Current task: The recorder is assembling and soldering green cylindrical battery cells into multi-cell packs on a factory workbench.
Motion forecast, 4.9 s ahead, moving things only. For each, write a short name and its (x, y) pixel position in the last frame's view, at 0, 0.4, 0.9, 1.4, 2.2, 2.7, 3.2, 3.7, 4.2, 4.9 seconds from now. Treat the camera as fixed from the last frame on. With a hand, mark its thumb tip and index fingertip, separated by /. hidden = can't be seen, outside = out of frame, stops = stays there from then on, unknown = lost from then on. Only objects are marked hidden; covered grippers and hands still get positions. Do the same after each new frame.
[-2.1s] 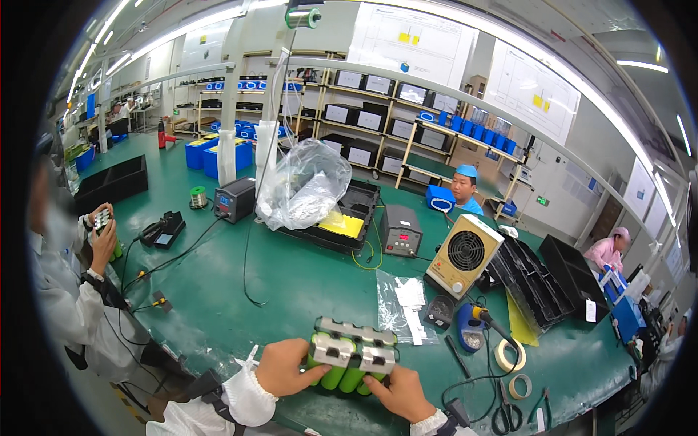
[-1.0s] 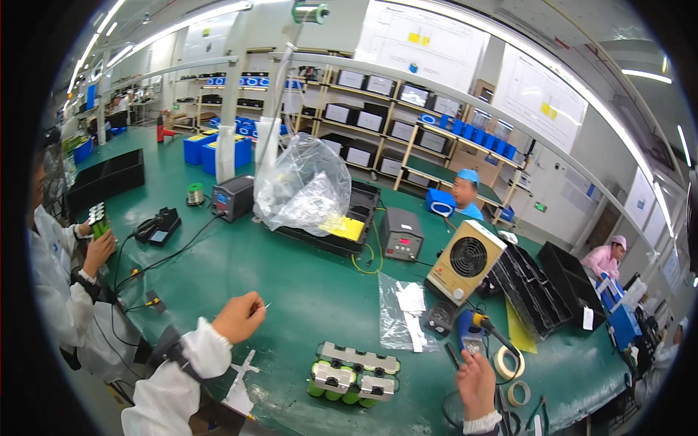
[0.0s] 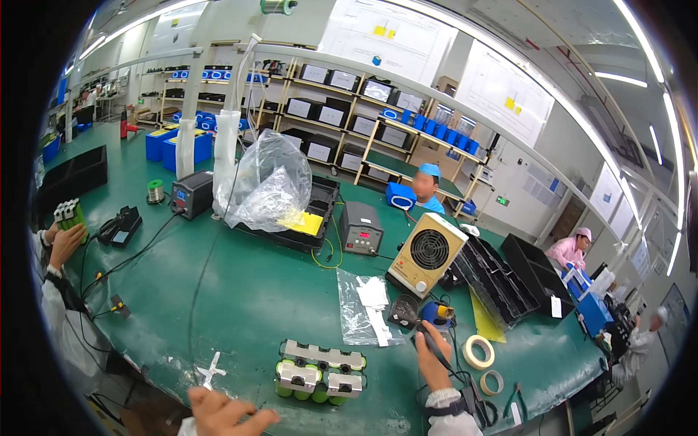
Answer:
soldering iron: (432, 344) (446, 366) (390, 383) (371, 379) (367, 380) (370, 379) stops
thin solder wire strand: (194, 305) (204, 285) (219, 281) (224, 282) (230, 283) (224, 282) (224, 283) (228, 285) (231, 285) (235, 285)
left hand: (267, 421)/(263, 408) (259, 358)/(258, 354) (297, 362)/(299, 358) (299, 360)/(298, 357) (307, 361)/(304, 357) (303, 359)/(307, 355) (298, 361)/(301, 356) (305, 362)/(305, 358) unknown
right hand: (419, 335)/(426, 322) (439, 362)/(450, 356) (392, 388)/(394, 380) (374, 390)/(380, 385) (372, 396)/(376, 385) (376, 391)/(377, 382) stops

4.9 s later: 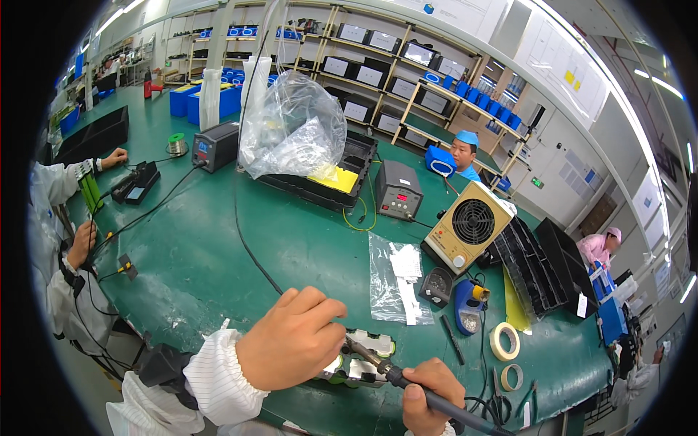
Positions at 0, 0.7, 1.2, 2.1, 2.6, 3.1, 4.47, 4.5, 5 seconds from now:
green cylindrical battery pack: (353, 362) (353, 362) (353, 362) (353, 362) (353, 363) (353, 360) (327, 349) (327, 346) (335, 403)
soldering iron: (412, 388) (415, 386) (456, 358) (496, 304) stops
thin solder wire strand: (246, 249) (214, 222) (207, 238) (211, 244) (214, 238) (211, 251) stops
left hand: (335, 342)/(332, 339) (259, 301)/(261, 300) (234, 311)/(233, 308) (245, 316)/(243, 311) (228, 310)/(236, 302) (292, 373)/(295, 320) (315, 360)/(316, 331) (315, 358)/(317, 330) (304, 372)/(312, 388)
right hand: (405, 388)/(407, 376) (412, 389)/(412, 377) (451, 352)/(453, 343) (493, 299)/(489, 297) (379, 376)/(381, 333) (357, 388)/(367, 340) (375, 375)/(384, 340) (376, 374)/(385, 339) (390, 346)/(364, 354)

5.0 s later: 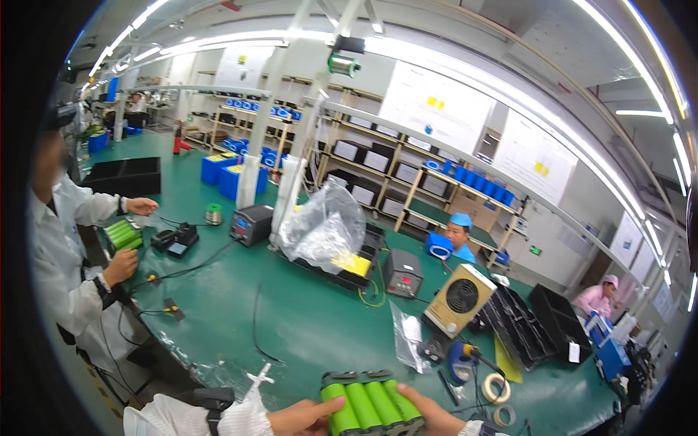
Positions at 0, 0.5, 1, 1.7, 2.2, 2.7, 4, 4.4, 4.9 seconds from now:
green cylindrical battery pack: (369, 405) (366, 425) (361, 406) (369, 411) stops
soldering iron: (479, 356) (479, 356) (479, 356) (479, 356) (479, 356) (492, 360) (450, 435) stops
thin solder wire strand: (255, 311) (255, 311) (255, 311) (255, 299) (215, 296) (250, 296) (353, 313) (357, 317) (358, 320)
left hand: (334, 405)/(338, 420) (327, 412)/(344, 435) (321, 405)/(329, 435) (278, 361)/(276, 358) (259, 349)/(259, 347) (244, 350)/(242, 352) (392, 399)/(390, 394) stops
right hand: (400, 387)/(379, 395) (389, 407)/(374, 424) (386, 407)/(384, 424) (444, 381)/(439, 382) (476, 376)/(471, 376) (481, 357)/(483, 357) (437, 432)/(436, 431) (443, 435)/(440, 435) (440, 431)/outside

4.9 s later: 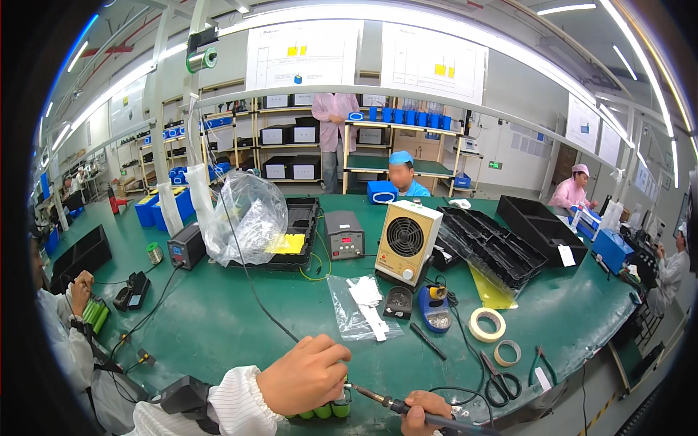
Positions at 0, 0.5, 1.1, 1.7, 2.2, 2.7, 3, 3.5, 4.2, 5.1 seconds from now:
soldering iron: (417, 413) (416, 413) (417, 412) (436, 345) (426, 398) (421, 404) (421, 404) (421, 404) (422, 404) (436, 384)
thin solder wire strand: (263, 306) (266, 310) (268, 308) (199, 305) (264, 307) (266, 306) (266, 306) (268, 307) (269, 306) (235, 298)
left hand: (340, 384)/(333, 381) (343, 391)/(338, 382) (347, 386)/(343, 383) (266, 367)/(265, 364) (329, 389)/(324, 385) (332, 387)/(329, 385) (332, 387)/(328, 386) (334, 388)/(330, 387) (335, 388)/(332, 386) (293, 374)/(296, 373)
right hand: (411, 405)/(423, 418) (410, 411)/(412, 409) (412, 410)/(413, 405) (419, 328)/(423, 317) (429, 392)/(421, 390) (423, 399)/(414, 398) (421, 399)/(412, 397) (420, 397)/(411, 396) (422, 400)/(414, 397) (431, 377)/(426, 374)

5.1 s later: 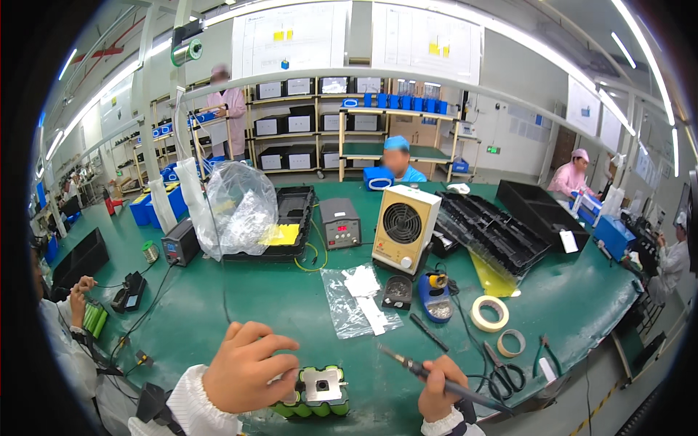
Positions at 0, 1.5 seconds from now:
soldering iron: (436, 379) (319, 387)
thin solder wire strand: (225, 294) (189, 321)
left hand: (287, 372)/(290, 370) (250, 389)/(246, 387)
right hand: (432, 372)/(426, 368) (302, 378)/(308, 379)

